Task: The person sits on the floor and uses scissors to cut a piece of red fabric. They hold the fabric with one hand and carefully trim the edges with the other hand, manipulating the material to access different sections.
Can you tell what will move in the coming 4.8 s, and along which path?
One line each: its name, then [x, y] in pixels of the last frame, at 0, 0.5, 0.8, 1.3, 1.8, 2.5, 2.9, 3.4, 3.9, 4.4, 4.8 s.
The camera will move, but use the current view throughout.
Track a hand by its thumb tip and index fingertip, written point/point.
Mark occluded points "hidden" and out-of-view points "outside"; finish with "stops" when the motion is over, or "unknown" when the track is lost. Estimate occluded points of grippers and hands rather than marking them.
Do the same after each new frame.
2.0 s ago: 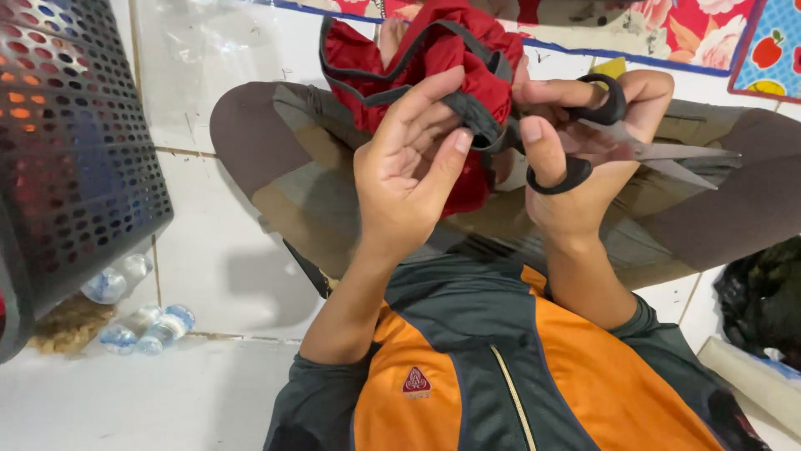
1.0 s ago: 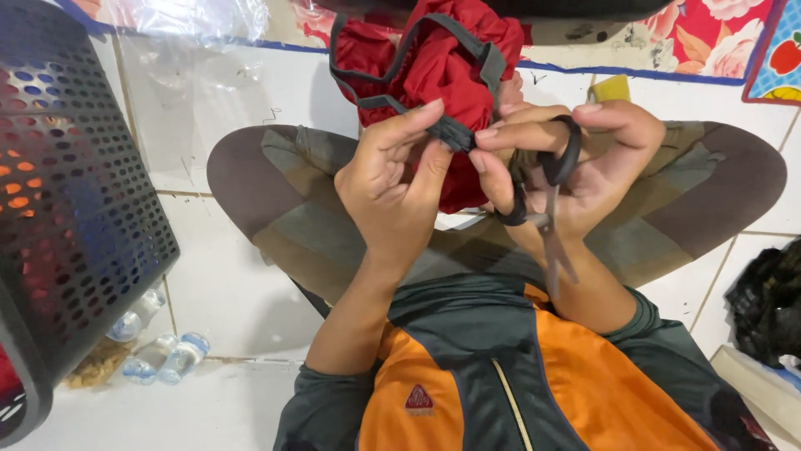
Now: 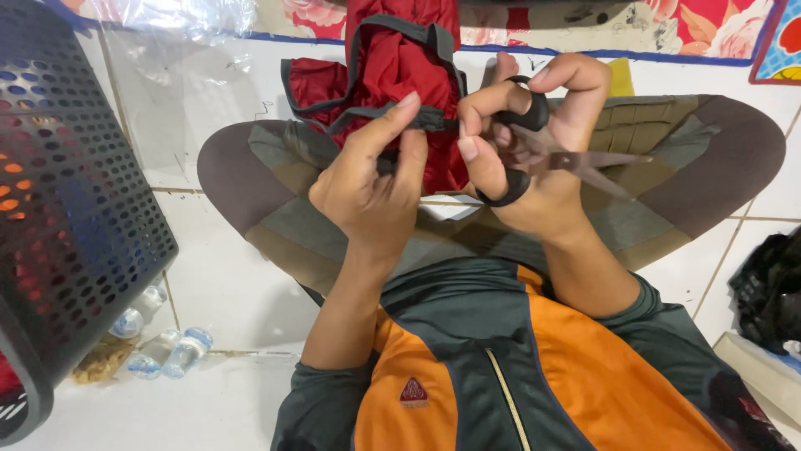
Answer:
red fabric with gray trim: [394, 81] [431, 73] [420, 65] [429, 73] [385, 75] [420, 83] [415, 71] [392, 64] [364, 84] [391, 85] [397, 79]
black-handled scissors: [557, 159] [541, 183] [515, 191] [518, 202] [485, 199] [592, 191] [557, 179] [552, 194] [479, 207] [570, 136] [578, 164]
left hand: [405, 123]/[402, 102] [420, 133]/[399, 93] [417, 133]/[397, 100] [423, 136]/[399, 103] [418, 141]/[409, 103] [413, 132]/[394, 87] [418, 136]/[399, 88] [440, 133]/[417, 101] [419, 127]/[424, 110] [441, 134]/[433, 108] [446, 128]/[419, 93]
right hand: [468, 143]/[540, 93] [463, 141]/[559, 98] [456, 145]/[546, 101] [454, 151]/[545, 110] [442, 141]/[486, 132] [491, 143]/[551, 96] [461, 140]/[537, 87] [456, 144]/[531, 101] [444, 134]/[484, 105] [467, 137]/[532, 98] [468, 141]/[551, 99]

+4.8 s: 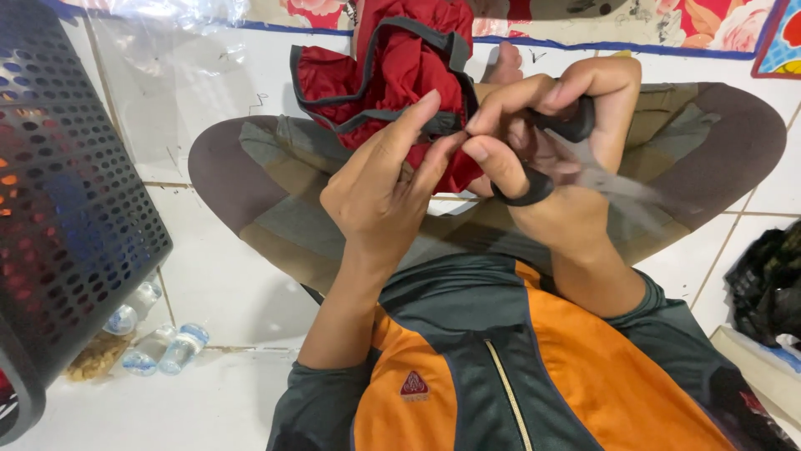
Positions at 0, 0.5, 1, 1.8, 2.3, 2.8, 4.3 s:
red fabric with gray trim: [403, 81] [374, 91] [388, 82] [419, 78] [396, 85] [430, 89] [393, 82]
black-handled scissors: [588, 173] [517, 200] [548, 137] [550, 193] [537, 187] [593, 156] [567, 180]
left hand: [452, 130]/[425, 96] [446, 128]/[446, 106] [437, 133]/[432, 104] [445, 152]/[412, 97] [439, 144]/[439, 112] [457, 154]/[421, 99] [427, 129]/[410, 95]
right hand: [475, 146]/[562, 107] [458, 126]/[529, 119] [458, 131]/[523, 97] [448, 151]/[529, 111] [454, 146]/[525, 107] [487, 120]/[571, 94] [464, 136]/[553, 111]

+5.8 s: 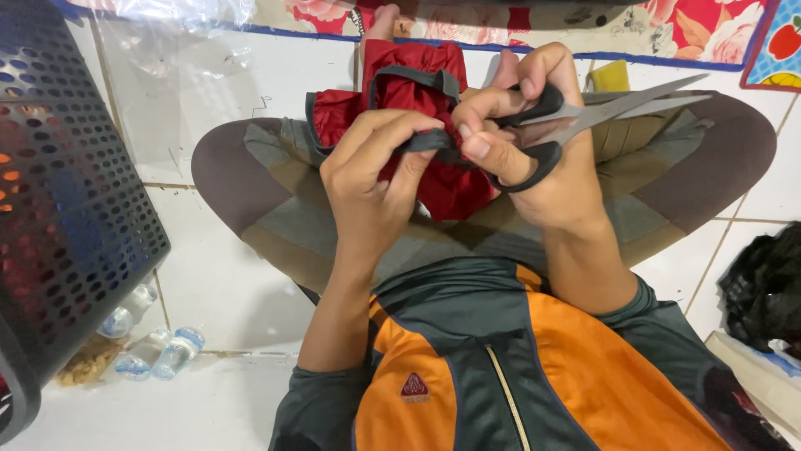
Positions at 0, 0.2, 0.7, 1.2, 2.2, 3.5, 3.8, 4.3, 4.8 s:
red fabric with gray trim: [419, 106] [414, 107] [414, 125] [421, 119] [422, 106] [422, 100] [429, 106] [428, 113] [439, 150]
black-handled scissors: [578, 119] [611, 127] [531, 157] [500, 139] [469, 138] [485, 128] [527, 131] [520, 144] [549, 84]
left hand: [439, 147]/[431, 120] [414, 131]/[405, 114] [389, 119]/[387, 99] [395, 125]/[391, 99] [437, 141]/[423, 111] [429, 140]/[407, 113] [424, 135]/[399, 115] [441, 143]/[432, 114] [421, 147]/[435, 153]
right hand: [469, 149]/[533, 94] [497, 140]/[577, 82] [516, 195]/[537, 114] [470, 182]/[538, 114] [451, 177]/[507, 122] [455, 178]/[527, 102] [477, 192]/[536, 96] [463, 147]/[527, 104] [479, 154]/[495, 89]

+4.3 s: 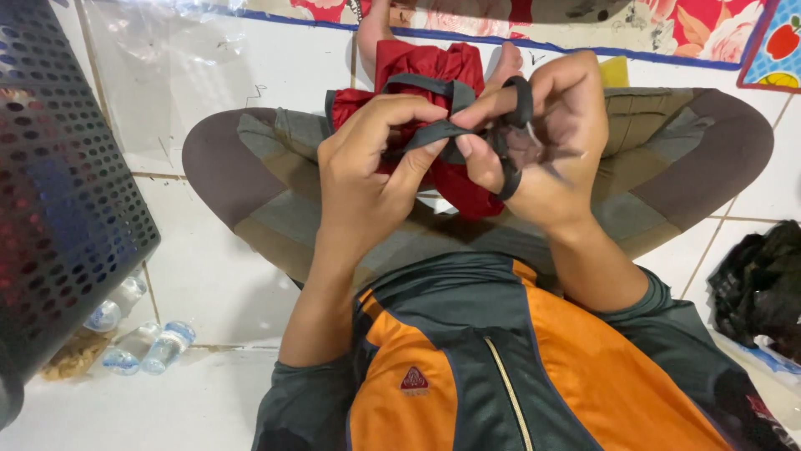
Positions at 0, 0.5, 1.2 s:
red fabric with gray trim: [432, 110] [442, 149] [429, 130]
black-handled scissors: [526, 144] [555, 83] [563, 108]
left hand: [444, 141]/[437, 112] [425, 145]/[439, 152] [423, 137]/[435, 135]
right hand: [467, 146]/[533, 103] [483, 153]/[500, 87] [483, 145]/[542, 85]

